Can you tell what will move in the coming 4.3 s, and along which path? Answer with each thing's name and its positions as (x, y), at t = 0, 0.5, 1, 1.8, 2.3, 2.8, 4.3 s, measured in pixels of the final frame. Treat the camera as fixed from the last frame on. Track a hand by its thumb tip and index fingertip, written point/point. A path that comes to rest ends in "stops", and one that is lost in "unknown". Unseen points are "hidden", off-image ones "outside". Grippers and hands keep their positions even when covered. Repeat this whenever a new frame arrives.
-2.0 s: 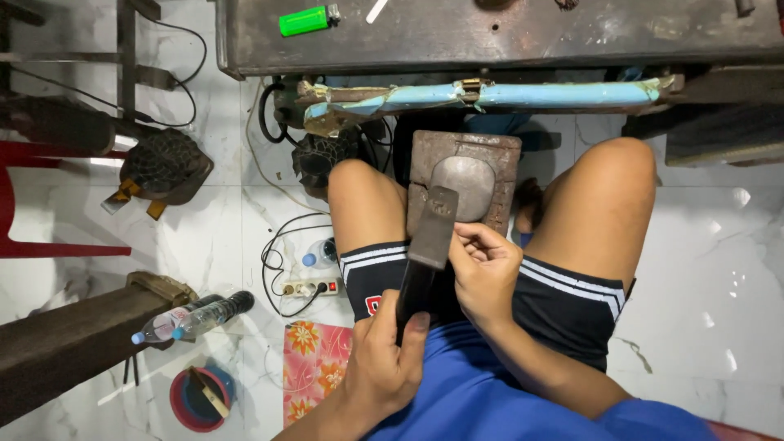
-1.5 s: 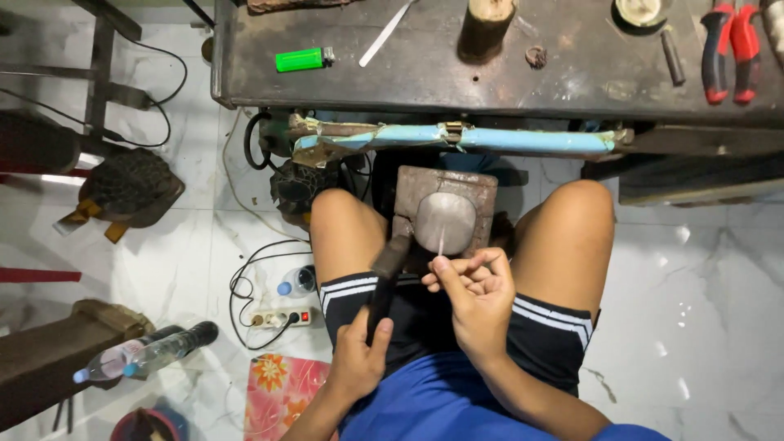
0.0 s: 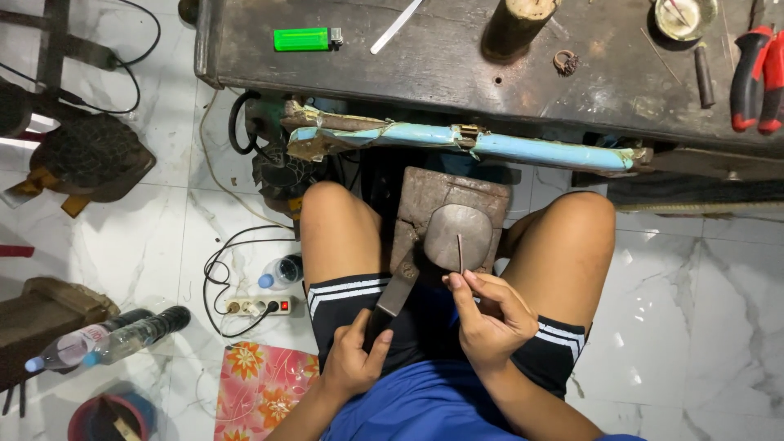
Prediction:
hammer with dark handle: (387, 309) (392, 304) (391, 302) (389, 298) (428, 303) (417, 311) (407, 345)
thin metal rod: (461, 255) (453, 258) (450, 267) (462, 276) (461, 280) hidden hidden
left hand: (389, 332)/(379, 334) (388, 334)/(376, 333) (387, 333)/(374, 336) (390, 357)/(385, 354) (416, 368)/(410, 364) (412, 374)/(401, 370) (420, 394)/(404, 381)
right hand: (455, 277)/(467, 281) (446, 281)/(458, 278) (459, 256)/(447, 239) (486, 279)/(485, 273) (468, 288)/(466, 288) (441, 286)/(435, 282) (439, 280)/(434, 283)

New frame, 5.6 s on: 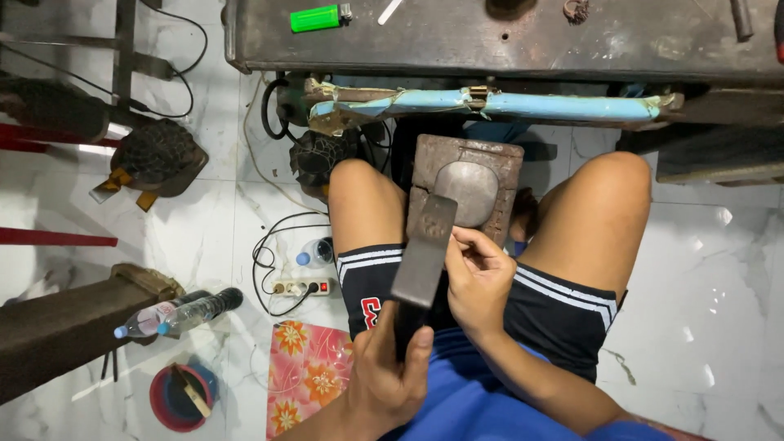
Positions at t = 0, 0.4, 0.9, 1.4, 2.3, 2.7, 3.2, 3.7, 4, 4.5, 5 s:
hammer with dark handle: (418, 288) (429, 266) (423, 276) (426, 251) (430, 254) (430, 256) (429, 253) (427, 251) (393, 250) (403, 275) (405, 281)
thin metal rod: hidden hidden hidden hidden hidden hidden hidden hidden (454, 222) (466, 210) (468, 215)
left hand: (425, 326)/(417, 316) (428, 321)/(414, 325) (426, 323)/(414, 319) (425, 311)/(412, 319) (427, 313)/(412, 322) (427, 312)/(411, 323) (426, 309)/(412, 321) (422, 305)/(410, 313) (396, 291)/(398, 284) (402, 293)/(395, 295) (402, 294)/(394, 294)
right hand: (448, 235)/(442, 233) (449, 235)/(442, 236) (448, 234)/(443, 234) (450, 237)/(443, 239) (446, 237)/(442, 236) (447, 239)/(441, 237) (448, 240)/(443, 236) (448, 241)/(446, 238) (457, 242)/(469, 238) (477, 229)/(493, 237) (476, 237)/(493, 238)

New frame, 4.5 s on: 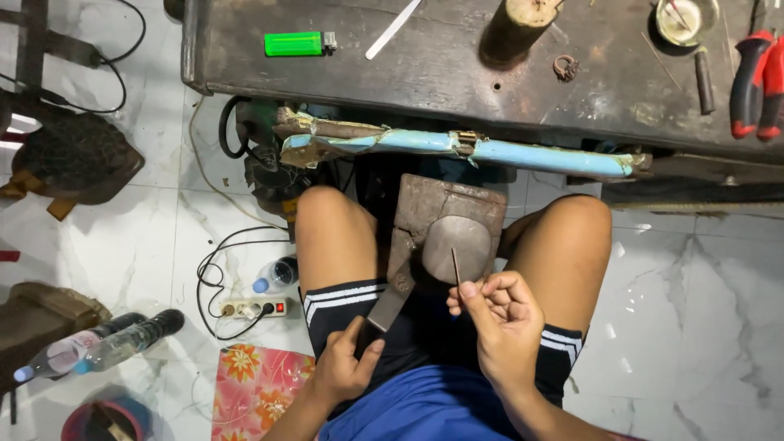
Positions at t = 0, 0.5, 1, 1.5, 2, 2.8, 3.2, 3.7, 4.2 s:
hammer with dark handle: (380, 321) (382, 326) (376, 322) (379, 315) (383, 306) (429, 310) (425, 317) (402, 305) (385, 311)
thin metal rod: (456, 267) (458, 271) (456, 270) (454, 274) (452, 283) hidden hidden (452, 272) (454, 275)
left hand: (380, 341)/(371, 342) (380, 342)/(369, 340) (380, 342)/(374, 339) (383, 344)/(381, 325) (384, 349)/(384, 322) (418, 384)/(408, 382) (419, 384)/(409, 380) (398, 369)/(391, 370) (387, 340)/(376, 337)
right hand: (468, 288)/(484, 297) (466, 296)/(484, 299) (460, 299)/(482, 303) (461, 298)/(475, 303) (456, 296)/(469, 299) (447, 292)/(476, 308) (446, 295)/(478, 309) (453, 290)/(484, 310) (457, 309)/(473, 308)

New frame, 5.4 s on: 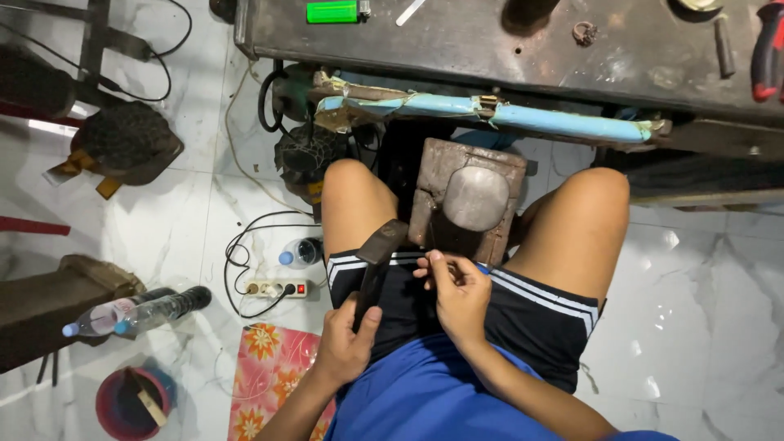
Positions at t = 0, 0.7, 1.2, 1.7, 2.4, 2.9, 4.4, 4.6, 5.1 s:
hammer with dark handle: (374, 269) (407, 264) (401, 267) (409, 268) (391, 264) (391, 270) stops
left hand: (377, 309)/(369, 324) (397, 313)/(387, 319) (397, 324)/(383, 314) (399, 317)/(386, 311) (391, 297)/(389, 294) (392, 296)/(392, 289) (392, 294)/(396, 280) stops
right hand: (435, 253)/(426, 259) (432, 251)/(422, 262) (429, 250)/(421, 261) (432, 251)/(423, 263) (476, 251)/(468, 250) (474, 250)/(490, 242) (482, 243)/(496, 239) (481, 243)/(498, 239) (486, 238)/(496, 239)

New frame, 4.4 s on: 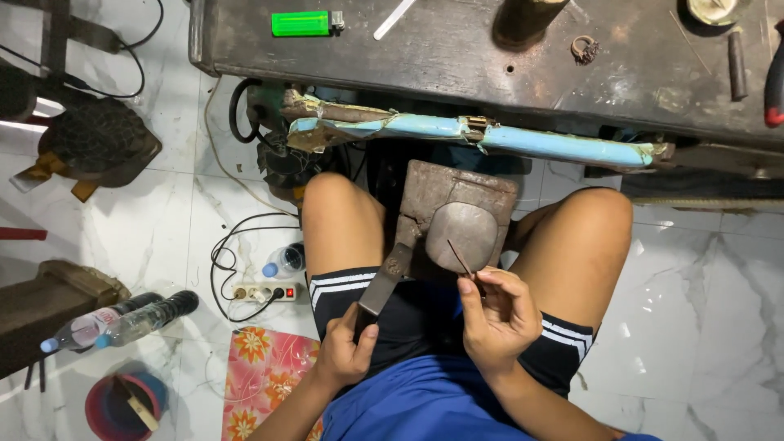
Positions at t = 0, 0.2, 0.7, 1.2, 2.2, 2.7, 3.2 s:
hammer with dark handle: (372, 304) (373, 304) (374, 305) (374, 303) (377, 294) (416, 306) (418, 295)
left hand: (374, 326)/(379, 308) (374, 326)/(380, 308) (374, 326)/(379, 308) (374, 326)/(377, 313) (374, 329)/(372, 335) (403, 382)/(385, 337) (410, 373)/(401, 352)
right hand: (467, 280)/(482, 278) (466, 280)/(484, 277) (471, 277)/(482, 279) (468, 278)/(480, 281) (444, 283)/(457, 289) (444, 282)/(469, 295) (441, 281)/(470, 293)

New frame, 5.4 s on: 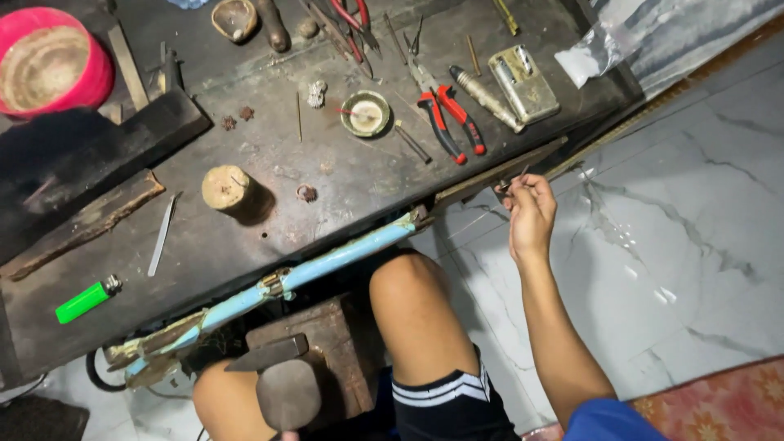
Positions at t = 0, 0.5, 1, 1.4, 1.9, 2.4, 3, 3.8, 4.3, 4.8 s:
thin metal rod: (522, 174) (558, 260) hidden hidden hidden hidden hidden hidden hidden hidden
wooden drawer: (500, 174) (520, 207) (526, 204) stops
right hand: (517, 182)/(518, 181) (547, 259)/(546, 255) (477, 247)/(475, 244) (475, 250)/(477, 250) (475, 251)/(478, 249) (473, 251)/(479, 249) (474, 251)/(479, 248) (478, 253)/(480, 249) (476, 249)/(479, 246) (526, 260)/(528, 253)

